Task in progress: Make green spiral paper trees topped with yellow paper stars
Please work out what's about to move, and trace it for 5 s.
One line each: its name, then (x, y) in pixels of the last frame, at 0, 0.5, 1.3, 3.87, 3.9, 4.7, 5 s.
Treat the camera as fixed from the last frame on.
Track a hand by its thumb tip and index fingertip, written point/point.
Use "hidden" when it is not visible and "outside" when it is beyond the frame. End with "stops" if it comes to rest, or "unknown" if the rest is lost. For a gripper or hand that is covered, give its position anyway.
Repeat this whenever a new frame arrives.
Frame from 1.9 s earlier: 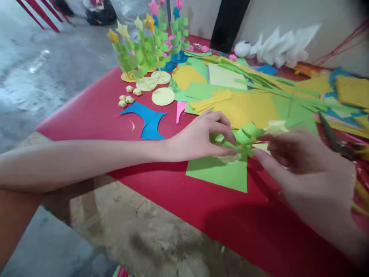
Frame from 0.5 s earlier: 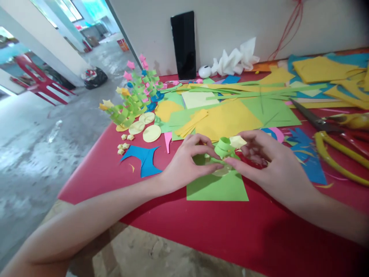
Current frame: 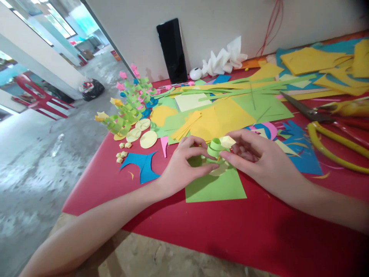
right hand: (221, 154)/(223, 146) (221, 159)/(229, 145) (234, 145)/(234, 146) (232, 147)/(235, 148) (232, 147)/(235, 148) (229, 145)/(231, 151) (224, 157)/(223, 157)

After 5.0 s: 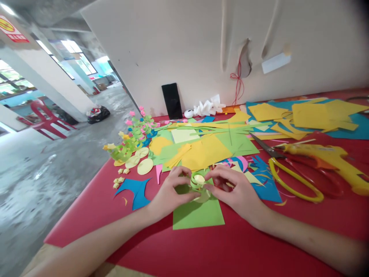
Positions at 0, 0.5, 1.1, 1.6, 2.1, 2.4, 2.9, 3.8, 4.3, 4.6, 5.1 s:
green spiral paper tree with pale yellow star and round base: (199, 185) (199, 184) (201, 184) (199, 182) (217, 165) (211, 181) (210, 188) (211, 190) (212, 185) (213, 186) (207, 194)
left hand: (200, 195)/(196, 191) (200, 195)/(198, 191) (200, 195)/(197, 189) (186, 189)/(188, 176) (201, 195)/(187, 187) (211, 219)/(192, 211) (207, 221)/(194, 219) (207, 222)/(192, 223) (215, 243)/(194, 214) (195, 198)/(195, 183) (201, 202)/(196, 176)
right hand: (205, 185)/(204, 185) (206, 184)/(202, 179) (203, 184)/(200, 184) (205, 180)/(205, 180) (223, 152)/(225, 151) (217, 165)/(220, 164) (217, 174)/(217, 172) (220, 176)/(216, 176) (219, 169)/(218, 170) (216, 172)/(217, 168) (213, 185)/(213, 180)

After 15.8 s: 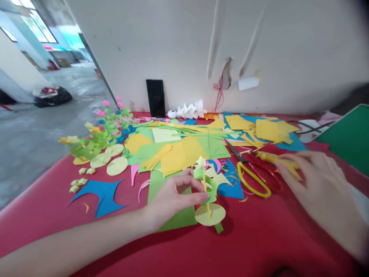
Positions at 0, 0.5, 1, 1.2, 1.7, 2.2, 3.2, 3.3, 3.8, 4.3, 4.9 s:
green spiral paper tree with pale yellow star and round base: (206, 191) (218, 168) (225, 165) (224, 164) (222, 165) (223, 165) (224, 170) (223, 171) (226, 173) (225, 174) (219, 163)
left hand: (212, 195)/(205, 198) (225, 179)/(216, 178) (224, 184)/(226, 180) (226, 186)/(227, 183) (226, 184)/(226, 182) (224, 179)/(218, 179) (225, 181)/(207, 175) (225, 182)/(208, 175) (229, 186)/(212, 157) (229, 183)/(210, 152) (205, 156)/(202, 150)
right hand: (278, 168)/(271, 167) (224, 187)/(222, 194) (223, 188)/(220, 195) (223, 187)/(222, 195) (221, 188)/(222, 196) (224, 191)/(223, 196) (219, 194)/(225, 208) (217, 194)/(222, 205) (216, 195)/(217, 199) (219, 196)/(222, 209) (221, 184)/(222, 194)

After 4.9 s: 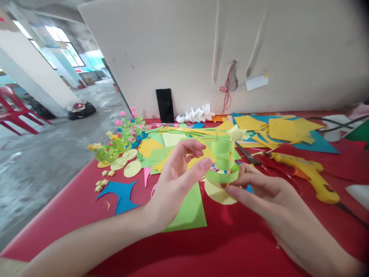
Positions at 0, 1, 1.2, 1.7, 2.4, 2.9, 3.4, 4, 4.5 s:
green spiral paper tree with pale yellow star and round base: (224, 164) (236, 167) (242, 176) (248, 184) (241, 180) (241, 180) (249, 179) (246, 179) (255, 187)
left hand: (208, 157)/(206, 152) (218, 169)/(235, 166) (216, 176)/(247, 169) (216, 182)/(255, 171) (222, 181)/(255, 171) (217, 179)/(239, 174) (226, 185)/(252, 183) (228, 187)/(241, 186) (225, 182)/(238, 180)
right hand: (226, 185)/(228, 195) (226, 184)/(234, 188) (231, 186)/(231, 188) (234, 191)/(231, 187) (231, 190)/(231, 192) (234, 188)/(231, 189) (238, 184)/(237, 189) (234, 184)/(233, 187) unknown

